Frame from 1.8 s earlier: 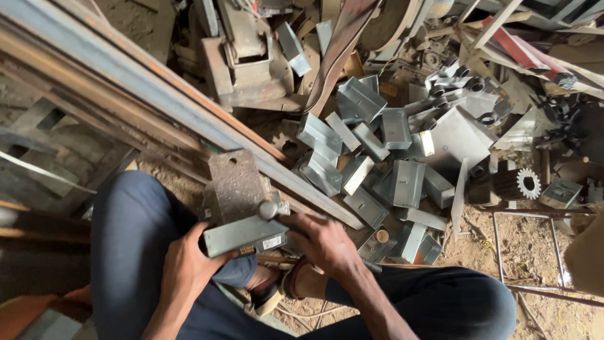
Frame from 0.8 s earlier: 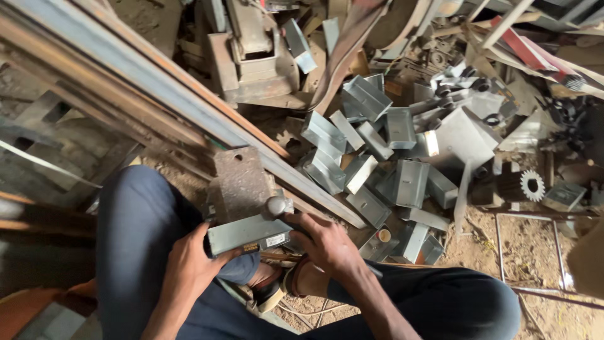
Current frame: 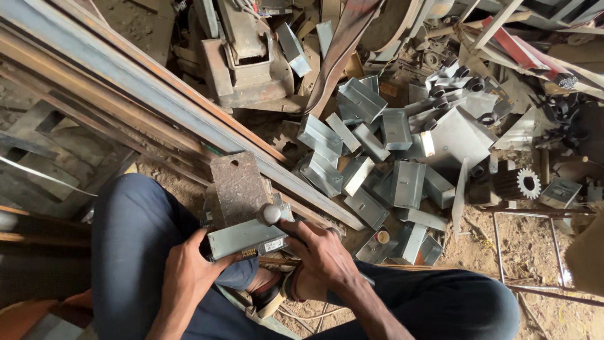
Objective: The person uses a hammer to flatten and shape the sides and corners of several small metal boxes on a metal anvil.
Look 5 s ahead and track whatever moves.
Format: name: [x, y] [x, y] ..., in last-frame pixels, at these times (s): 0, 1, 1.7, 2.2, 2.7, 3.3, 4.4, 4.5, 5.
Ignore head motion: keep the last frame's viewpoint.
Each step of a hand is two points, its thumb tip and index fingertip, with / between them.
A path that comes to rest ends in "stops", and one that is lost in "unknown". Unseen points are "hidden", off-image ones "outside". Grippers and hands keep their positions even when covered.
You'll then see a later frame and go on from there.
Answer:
ball-peen hammer with black handle: [276, 218] [269, 222] [264, 224] [265, 220] [275, 217] [269, 220] [260, 219] [266, 217] [254, 219]
small galvanized metal box: [245, 237] [254, 233] [259, 230] [260, 230] [258, 228] [260, 229] [264, 225] stops
left hand: [237, 254]/[217, 232] [249, 251]/[225, 229] [250, 249]/[226, 229] [251, 249]/[223, 237] [250, 247]/[225, 235] [250, 249]/[224, 238] [255, 246]/[228, 233] stops
right hand: [288, 243]/[284, 224] [284, 245]/[279, 225] [279, 247]/[273, 229] [277, 243]/[272, 225] [280, 239]/[281, 219] [280, 242]/[278, 223] [277, 237]/[275, 225] [280, 238]/[280, 223] [268, 236]/[261, 219]

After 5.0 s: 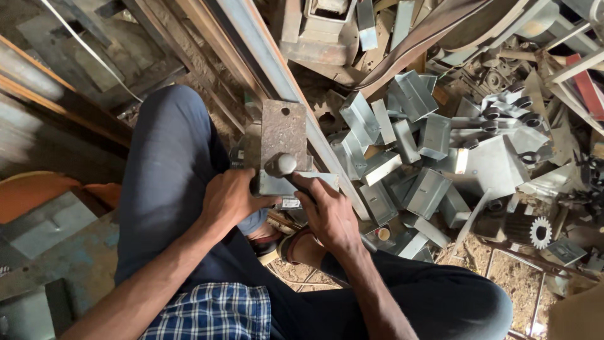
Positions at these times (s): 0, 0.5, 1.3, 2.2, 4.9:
ball-peen hammer with black handle: [291, 173] [288, 173] [390, 163] [363, 158] [306, 180]
small galvanized metal box: [291, 185] [292, 188] [284, 182] [275, 159] hidden
left hand: [279, 202]/[253, 181] [282, 205]/[261, 180] [313, 188]/[323, 171] [249, 118]/[254, 125] unknown
right hand: [298, 195]/[297, 176] [296, 198]/[298, 182] [388, 178]/[398, 167] [363, 174]/[372, 162] [306, 191]/[312, 181]

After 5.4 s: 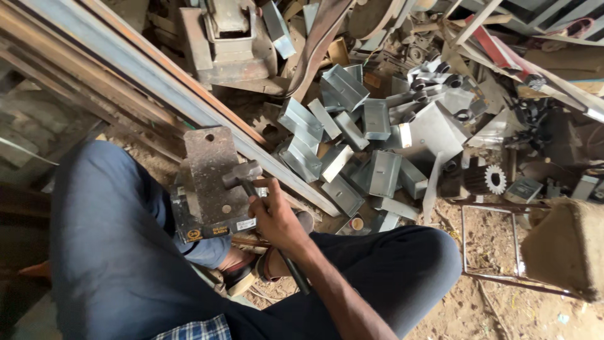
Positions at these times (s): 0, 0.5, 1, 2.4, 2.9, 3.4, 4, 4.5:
ball-peen hammer with black handle: [249, 189] [254, 189] [253, 184] [241, 178] stops
right hand: [252, 201]/[256, 185] [258, 203]/[262, 180] [259, 201]/[266, 173] [296, 170]/[303, 159] [274, 202]/[282, 178] [267, 164]/[266, 167] [256, 189]/[240, 193] [233, 141]/[265, 122]

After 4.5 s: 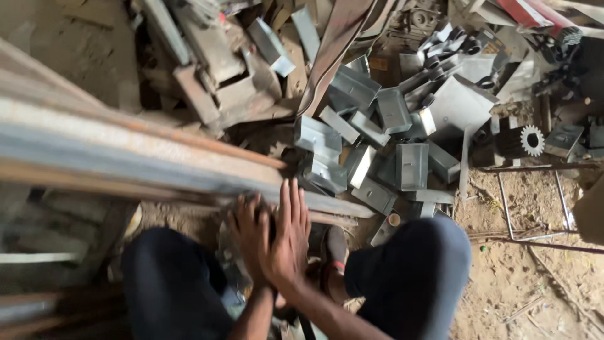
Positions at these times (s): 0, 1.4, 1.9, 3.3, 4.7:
left hand: [274, 218]/[267, 203] [233, 251]/[212, 237] [236, 252]/[229, 239] [237, 253]/[236, 245] [238, 252]/[230, 240]
right hand: [265, 214]/[290, 182] [259, 290]/[263, 239] [267, 290]/[260, 238] [274, 286]/[259, 240] [274, 285]/[260, 239]

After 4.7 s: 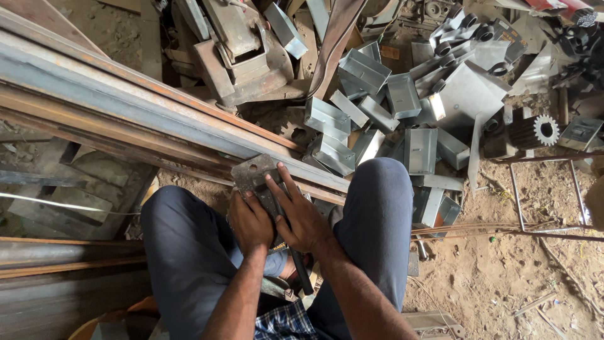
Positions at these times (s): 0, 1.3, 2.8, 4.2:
left hand: [249, 190]/[243, 182] [249, 190]/[249, 184] [248, 179]/[256, 175] [246, 178]/[254, 177]
right hand: [281, 220]/[270, 175] [273, 212]/[301, 166] [267, 219]/[286, 174] [267, 221]/[286, 175]

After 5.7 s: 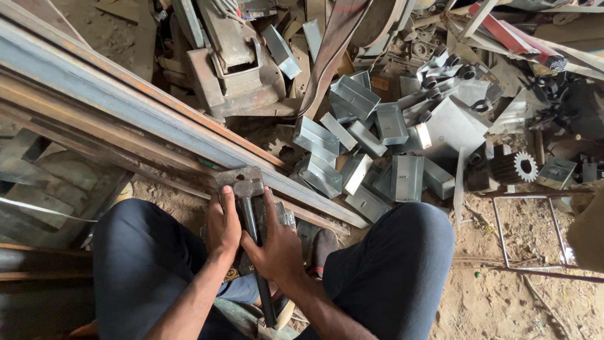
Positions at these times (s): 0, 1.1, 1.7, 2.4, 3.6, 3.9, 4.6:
ball-peen hammer with black handle: [249, 215] [250, 216] [250, 217] [252, 217] [261, 228] stops
left hand: [226, 189]/[232, 187] [226, 189]/[215, 174] [226, 189]/[215, 174] [227, 190]/[218, 173] [248, 198]/[229, 179] [244, 195]/[225, 176] [239, 195]/[227, 179]
right hand: [244, 236]/[271, 185] [244, 236]/[271, 186] [244, 237]/[273, 186] [244, 237]/[275, 188] [259, 250]/[283, 213] [255, 248]/[278, 210] [254, 247]/[279, 209]

